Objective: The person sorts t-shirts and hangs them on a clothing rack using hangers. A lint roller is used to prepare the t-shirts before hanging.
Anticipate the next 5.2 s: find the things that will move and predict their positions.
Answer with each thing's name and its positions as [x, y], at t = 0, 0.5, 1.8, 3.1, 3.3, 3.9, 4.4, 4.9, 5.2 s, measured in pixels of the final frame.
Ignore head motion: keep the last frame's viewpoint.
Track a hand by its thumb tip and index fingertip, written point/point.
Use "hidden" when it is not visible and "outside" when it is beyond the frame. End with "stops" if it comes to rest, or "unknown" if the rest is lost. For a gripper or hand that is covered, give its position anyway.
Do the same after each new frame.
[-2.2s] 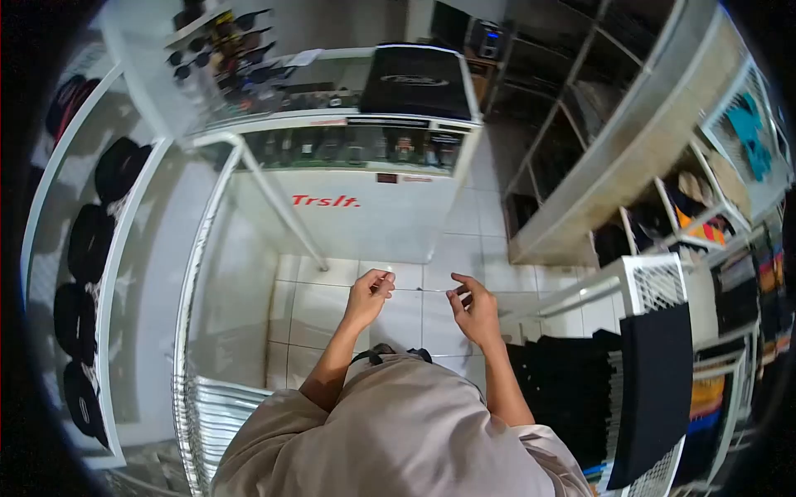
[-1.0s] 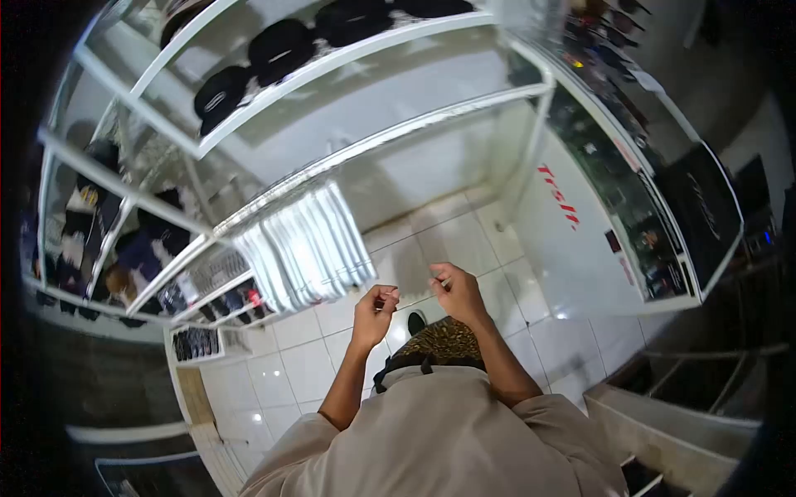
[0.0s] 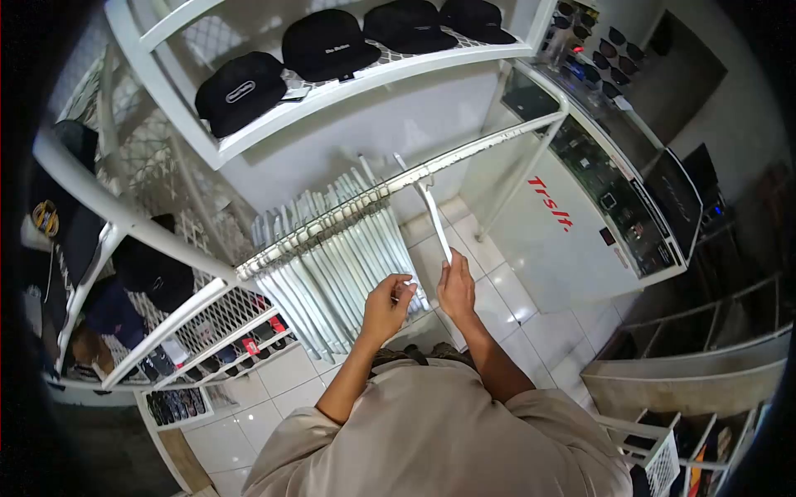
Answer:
white plastic hanger with red logo: [429, 205] [551, 292] outside outside outside outside outside hidden hidden
left hand: [415, 288]/[410, 282] [506, 294]/[508, 275] [604, 494]/outside [627, 496]/outside [626, 496]/outside outside outside outside outside
right hand: [446, 266]/[450, 252] [547, 350]/[550, 358] outside outside outside outside outside outside outside

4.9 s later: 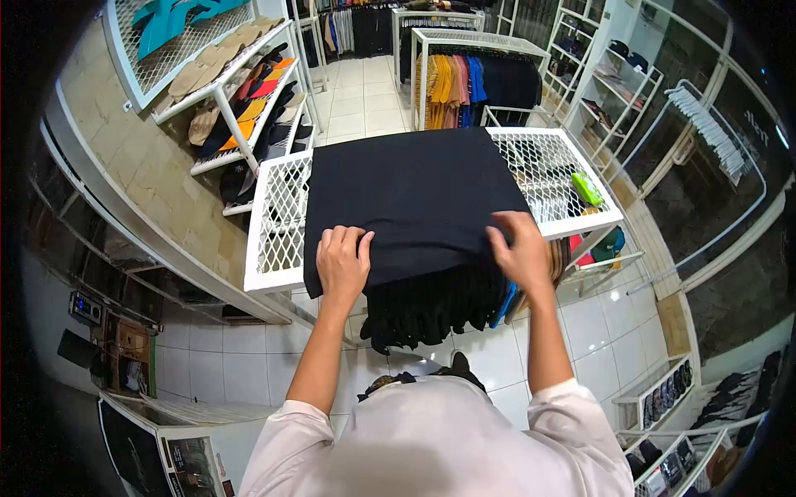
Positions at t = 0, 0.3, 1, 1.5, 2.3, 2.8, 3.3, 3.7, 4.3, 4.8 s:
black t-shirt with S&C print: [410, 205] [413, 204] [410, 203] [410, 204] [405, 222] [403, 203] [406, 203] [407, 205] [406, 206] [402, 220]
left hand: [369, 237]/[360, 234] [372, 242]/[358, 245] [355, 216]/[345, 218] [354, 222]/[343, 207] [327, 318]/[328, 315] [358, 236]/[353, 229] [363, 218]/[353, 214] [361, 215]/[351, 200] [337, 275]/[339, 263] [364, 258]/[353, 257]
right hand: [494, 232]/[499, 219] [451, 228]/[461, 230] [465, 199]/[475, 204] [466, 205]/[481, 187] [508, 282]/[513, 277] [512, 219]/[516, 210] [462, 200]/[471, 203] [465, 196]/[472, 185] [478, 249]/[475, 236] [449, 231]/[456, 234]

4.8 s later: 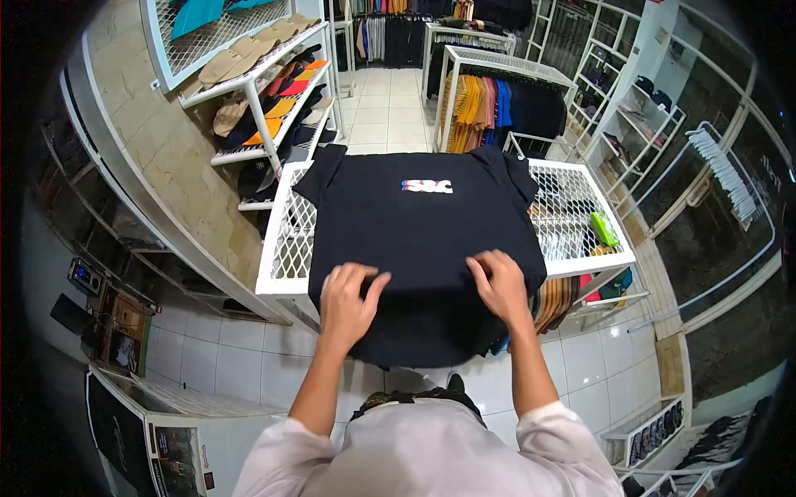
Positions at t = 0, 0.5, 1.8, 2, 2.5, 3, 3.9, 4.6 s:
white plastic hanger with red logo: hidden hidden hidden hidden hidden hidden [410, 166] [425, 159]
black t-shirt with S&C print: [425, 244] [423, 230] [424, 232] [425, 235] [432, 243] [423, 243] [414, 237] [407, 223]
left hand: [386, 280]/[374, 277] [387, 254]/[382, 256] [381, 239]/[363, 222] [378, 261]/[372, 250] [355, 309]/[357, 305] [366, 247]/[357, 244] [373, 253]/[362, 233] [373, 253]/[363, 234]
right hand: [472, 261]/[477, 264] [461, 241]/[471, 249] [469, 231]/[484, 218] [468, 248]/[475, 239] [484, 296]/[489, 291] [467, 244]/[476, 242] [410, 164]/[418, 159] [417, 127]/[420, 124]

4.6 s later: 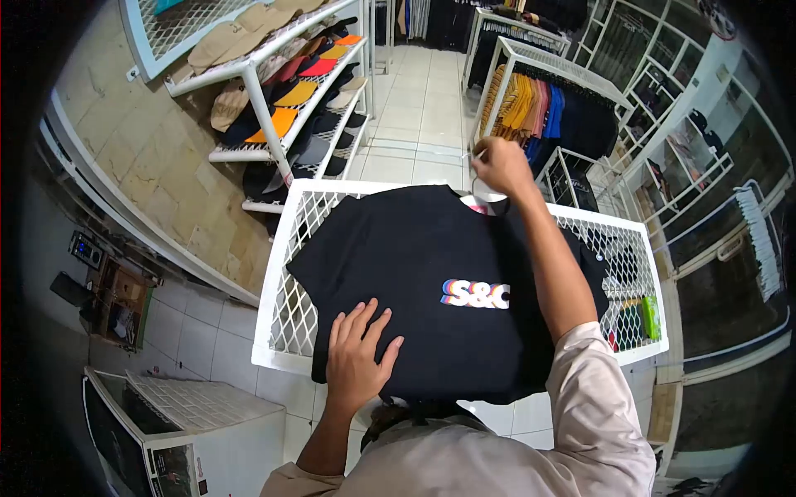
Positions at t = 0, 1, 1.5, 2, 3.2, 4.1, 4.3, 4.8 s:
white plastic hanger with red logo: [478, 206] outside outside outside outside [570, 470] [552, 489] [552, 477]
black t-shirt with S&C print: [445, 304] outside outside outside outside [579, 481] outside outside
green lint brush: [650, 317] [650, 317] [650, 317] [650, 317] [650, 317] [656, 345] [605, 468] [621, 442]
left hand: [398, 341]/[388, 314] [414, 466]/[423, 467] outside outside outside [583, 466]/[563, 467] [567, 482]/[548, 486] [567, 472]/[550, 471]
right hand: [475, 161]/[478, 155] [644, 496]/outside outside outside [610, 492]/[632, 477] [648, 349]/[665, 321] [587, 468]/[617, 447] [602, 445]/[639, 423]

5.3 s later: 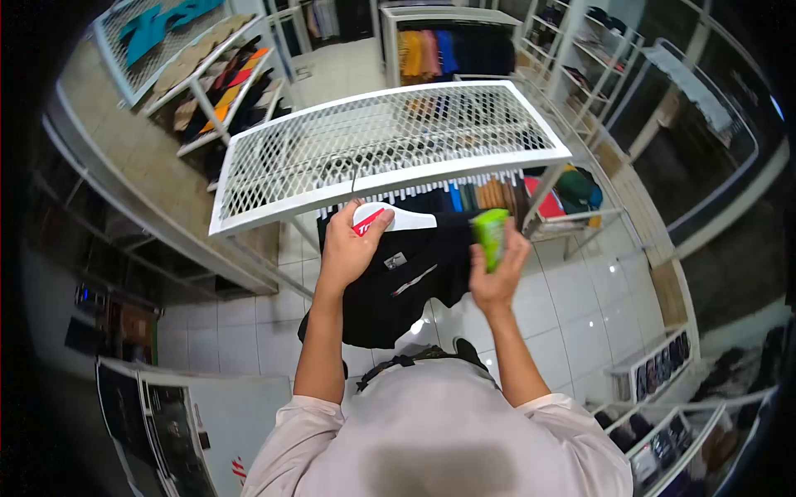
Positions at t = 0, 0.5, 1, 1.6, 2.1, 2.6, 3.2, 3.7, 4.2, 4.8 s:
white plastic hanger with red logo: [376, 219] [392, 239] [385, 256] [381, 295] [379, 303] [368, 308] [385, 298] [361, 307] [313, 341] [273, 376]
black t-shirt with S&C print: [398, 278] [410, 290] [397, 310] [388, 306] [347, 283] [350, 286] [355, 299] [394, 336] [409, 360] [347, 349]
green lint brush: [490, 236] [492, 269] [469, 265] [475, 255] [479, 232] [503, 242] [444, 239] [435, 271] [384, 337] [363, 234]
left hand: [388, 215]/[378, 218] [405, 239]/[393, 242] [400, 258]/[389, 259] [375, 303]/[401, 274] [370, 307]/[394, 291] [354, 311]/[378, 294] [368, 312]/[392, 283] [386, 312]/[359, 308] [321, 325]/[296, 335] [263, 385]/[278, 378]
right hand: [474, 247]/[512, 219] [476, 278]/[516, 255] [457, 277]/[493, 250] [465, 268]/[488, 236] [473, 244]/[485, 217] [495, 250]/[511, 227] [448, 249]/[454, 214] [450, 303]/[415, 275] [398, 365]/[369, 327] [356, 246]/[365, 214]

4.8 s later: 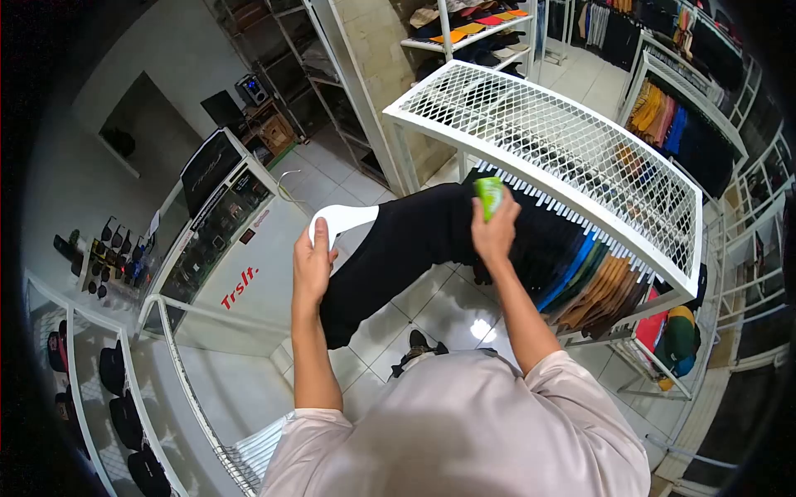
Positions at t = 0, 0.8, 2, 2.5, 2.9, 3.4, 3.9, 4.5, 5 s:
white plastic hanger with red logo: [333, 221] [367, 217] [536, 280] [538, 265] [481, 226] [389, 214] [406, 190] hidden hidden
black t-shirt with S&C print: [398, 255] [417, 278] [503, 258] [545, 277] [519, 276] [397, 268] [387, 233] [425, 188] [443, 181]
green lint brush: [489, 198] [496, 200] [596, 239] [636, 234] [630, 205] stops
left hand: [320, 217]/[335, 227] [359, 218]/[371, 224] [512, 274]/[544, 267] [512, 258]/[547, 250] [490, 236]/[485, 224] [392, 219]/[382, 213] [410, 195]/[409, 189] [418, 188]/[424, 184] [430, 183]/[435, 180]
right hand: [477, 201]/[504, 186] [481, 210]/[513, 184] [591, 251]/[606, 218] [629, 238]/[644, 224] [624, 208]/[643, 194] [462, 234]/[467, 219] [367, 251]/[384, 245] [416, 203]/[423, 198] [441, 185]/[453, 184]

